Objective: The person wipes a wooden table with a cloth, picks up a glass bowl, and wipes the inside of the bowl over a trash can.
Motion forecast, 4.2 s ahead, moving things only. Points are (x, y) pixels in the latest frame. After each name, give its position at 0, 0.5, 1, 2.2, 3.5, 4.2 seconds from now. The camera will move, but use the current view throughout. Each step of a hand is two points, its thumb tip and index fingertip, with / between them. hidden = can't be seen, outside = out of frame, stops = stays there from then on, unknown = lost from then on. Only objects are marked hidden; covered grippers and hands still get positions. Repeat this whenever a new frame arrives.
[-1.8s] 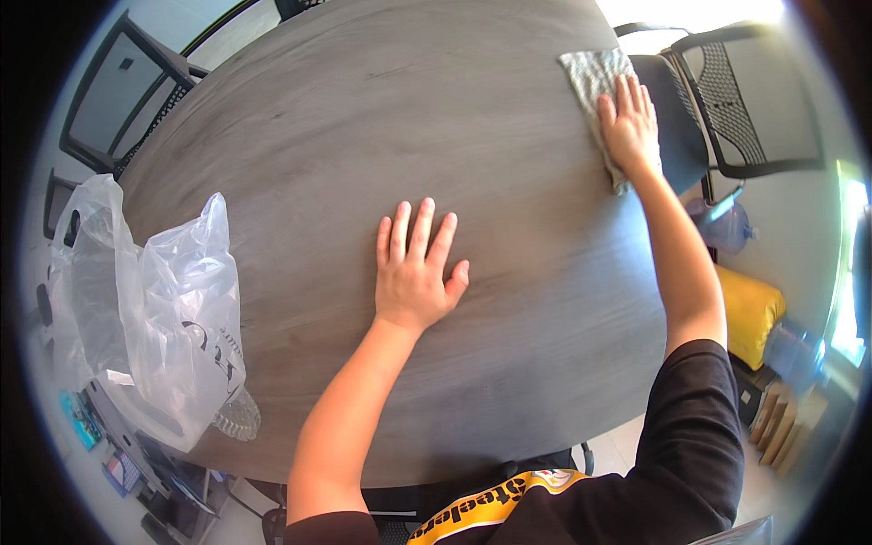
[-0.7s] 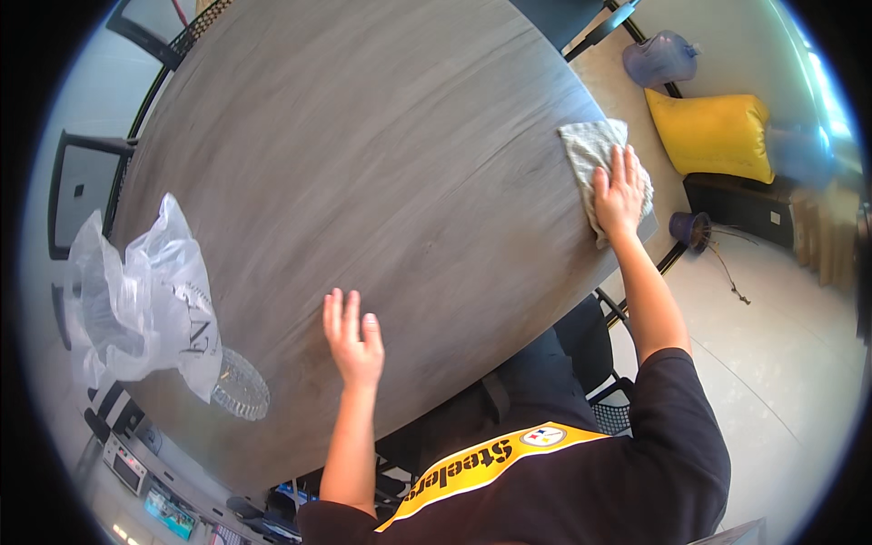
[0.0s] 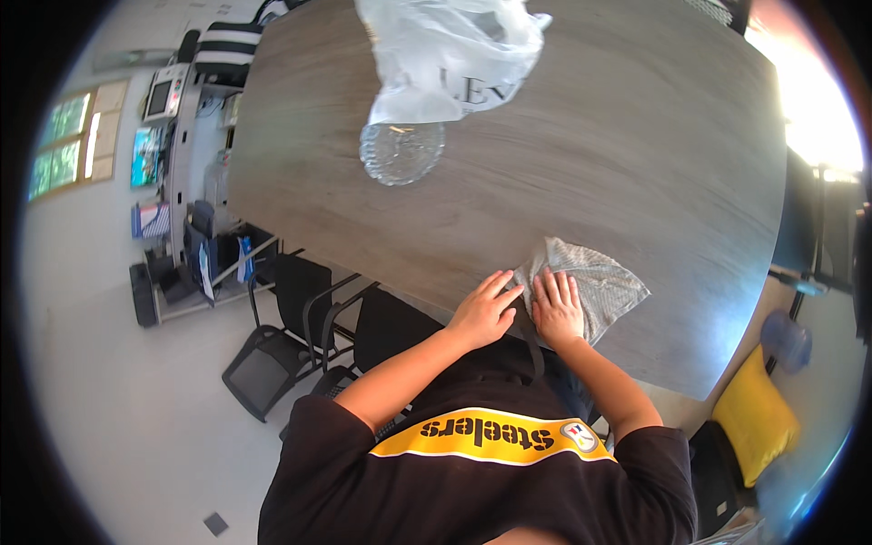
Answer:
gray cleaning cloth: (589, 283) (474, 322) (418, 269) (337, 240) (253, 212) (253, 206)
left hand: (510, 308)/(518, 284) (430, 367)/(439, 338) (384, 277)/(395, 252) (315, 248)/(326, 232) (244, 222)/(252, 215) (243, 251)/(249, 250)
right hand: (534, 303)/(537, 276) (465, 344)/(451, 314) (401, 268)/(401, 266) (369, 253)/(364, 223) (268, 199)/(268, 190) (270, 199)/(270, 191)

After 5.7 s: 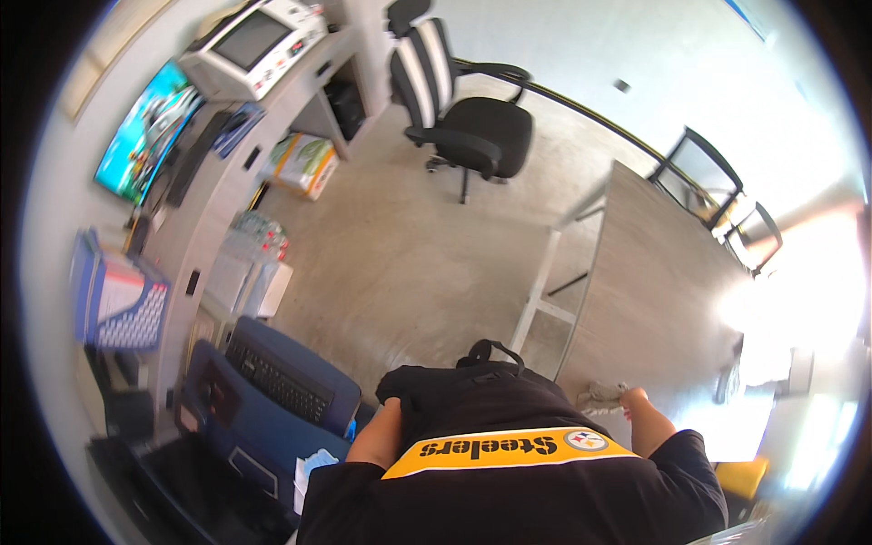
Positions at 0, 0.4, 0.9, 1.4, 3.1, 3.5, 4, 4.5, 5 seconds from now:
scalloped glass bowl: (726, 381) (726, 381) (726, 381) (726, 381) (590, 337) (558, 283) (548, 170) (572, 95) (580, 52)
crumpled white tissue: hidden hidden hidden hidden (526, 344) (485, 299) (540, 187) (564, 94) (573, 49)
left hand: (416, 366)/(423, 365) (411, 356)/(418, 357) (403, 378)/(407, 380) (458, 382)/(459, 383) (509, 365)/(528, 322) (480, 308)/(490, 303) (533, 189)/(545, 194) (565, 101)/(573, 108) (572, 57)/(576, 63)
right hand: (620, 403)/(620, 408) (574, 443)/(584, 439) (565, 479)/(572, 475) (675, 425)/(678, 422) (603, 372)/(600, 364) (577, 322)/(571, 315) (573, 211)/(565, 207) (561, 120)/(560, 115) (598, 76)/(593, 74)

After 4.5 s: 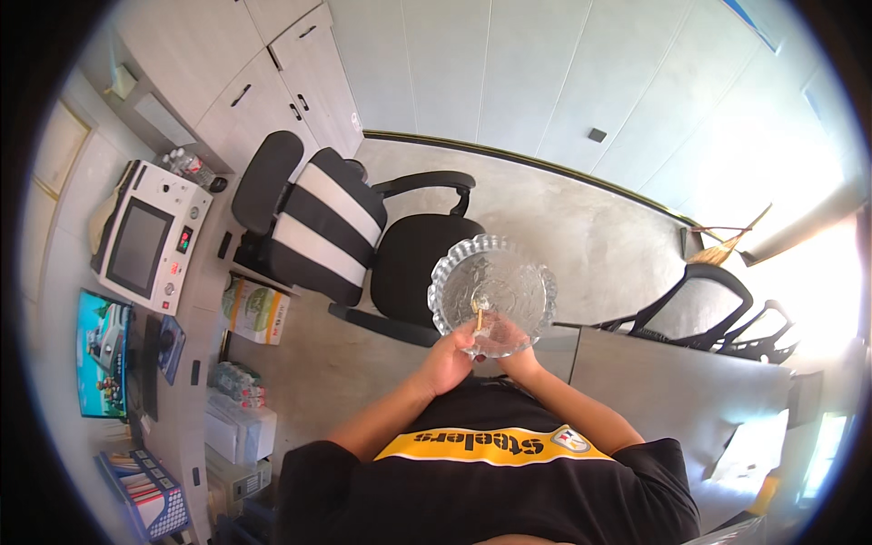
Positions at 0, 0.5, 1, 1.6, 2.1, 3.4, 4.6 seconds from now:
scalloped glass bowl: (492, 296) (518, 156) (486, 97) (418, 94) (379, 121) (362, 171) (343, 166)
crumpled white tissue: (473, 312) (505, 155) (518, 76) (439, 66) (379, 96) (352, 157) (349, 170)
left hand: (468, 342)/(493, 324) (502, 181)/(515, 175) (487, 112)/(489, 113) (428, 98)/(418, 113) (392, 115)/(389, 133) (356, 179)/(365, 179) (351, 159)/(348, 174)
right hand: (478, 341)/(482, 318) (555, 176)/(549, 171) (523, 79)/(508, 72) (439, 66)/(432, 68) (375, 98)/(375, 101) (352, 160)/(356, 159) (352, 167)/(348, 170)

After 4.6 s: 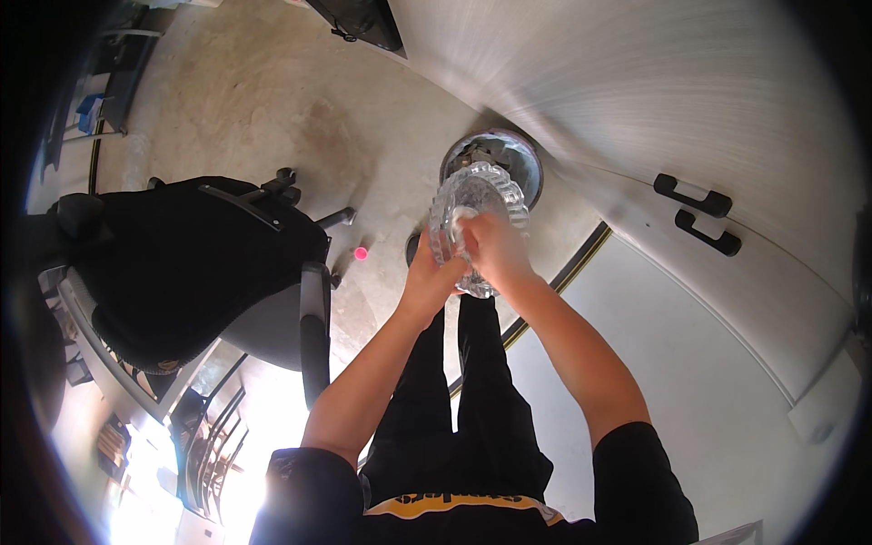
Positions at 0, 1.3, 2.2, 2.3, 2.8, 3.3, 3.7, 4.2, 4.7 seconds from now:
scalloped glass bowl: (474, 221) (490, 229) (485, 211) (483, 211) (479, 220) (478, 226) (483, 240) (482, 245) (478, 246)
crumpled white tissue: (463, 226) (473, 207) (470, 253) (479, 240) (487, 230) (495, 221) (489, 221) (481, 213) (484, 222)
left hand: (463, 260)/(450, 223) (476, 266)/(458, 224) (461, 252)/(449, 208) (464, 252)/(452, 209) (460, 265)/(446, 220) (462, 269)/(449, 226) (476, 279)/(452, 239) (477, 273)/(449, 236) (473, 271)/(446, 236)
right hand: (467, 236)/(463, 225) (482, 206)/(480, 200) (479, 255)/(476, 252) (489, 245)/(490, 243) (471, 271)/(465, 269) (496, 237)/(496, 232) (493, 221)/(494, 214) (489, 219)/(485, 209) (491, 264)/(488, 259)

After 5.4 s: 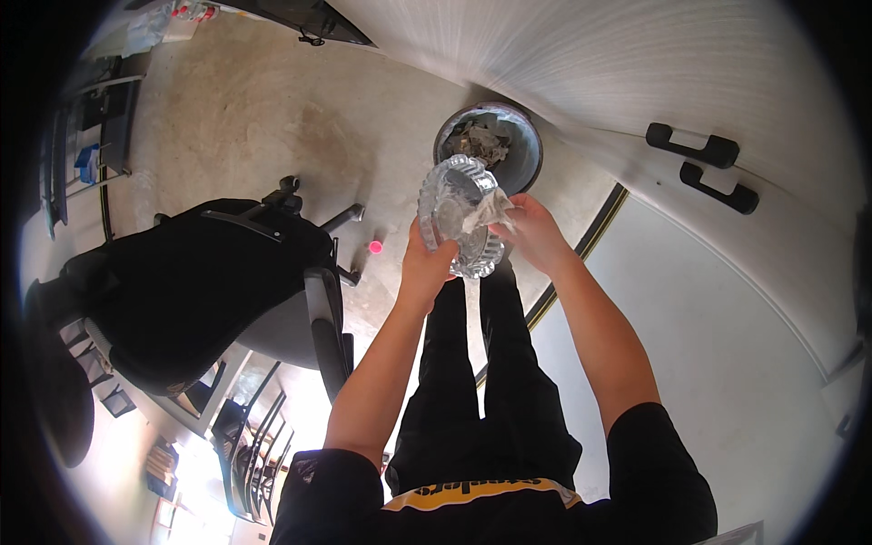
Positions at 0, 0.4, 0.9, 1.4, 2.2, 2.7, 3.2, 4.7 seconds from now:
scalloped glass bowl: (461, 215) (470, 213) (472, 227) (476, 232) (486, 243) (471, 314) (361, 491) (177, 456)
crumpled white tissue: (489, 211) (488, 219) (488, 211) (495, 150) (485, 142) (485, 142) hidden hidden
left hand: (452, 238)/(436, 217) (463, 235)/(448, 219) (466, 255)/(451, 230) (461, 244)/(461, 238) (465, 246)/(477, 241) (434, 348)/(444, 315) (352, 535)/(334, 484) (191, 481)/(189, 462)
right hand: (502, 209)/(499, 205) (494, 230)/(488, 225) (494, 225)/(494, 220) (512, 187)/(514, 179) (534, 233)/(521, 243) (517, 332)/(513, 311) (442, 500)/(420, 461) (179, 460)/(178, 441)

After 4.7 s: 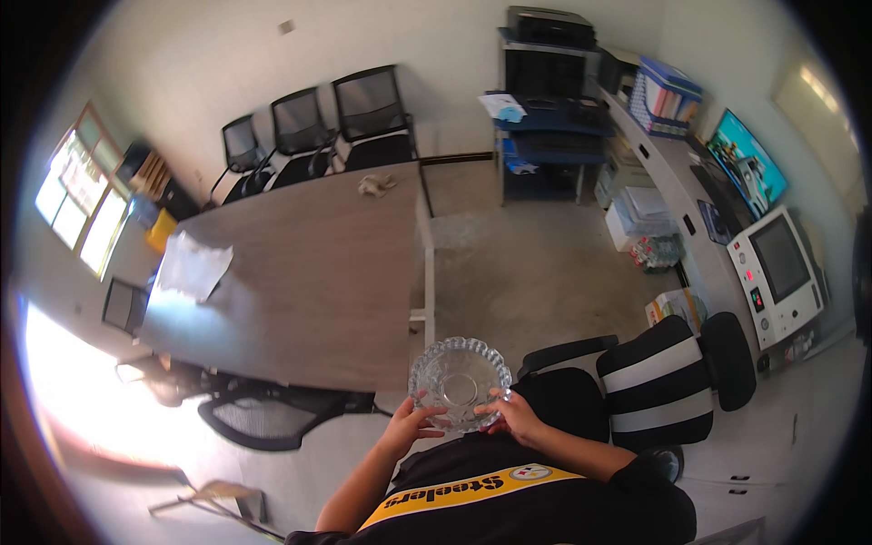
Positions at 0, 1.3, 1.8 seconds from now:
scalloped glass bowl: (461, 386) (457, 167) (362, 240)
left hand: (428, 408)/(426, 393) (448, 180)/(441, 185) (378, 246)/(377, 251)
right hand: (494, 403)/(490, 392) (563, 240)/(565, 246) (504, 156)/(504, 160)

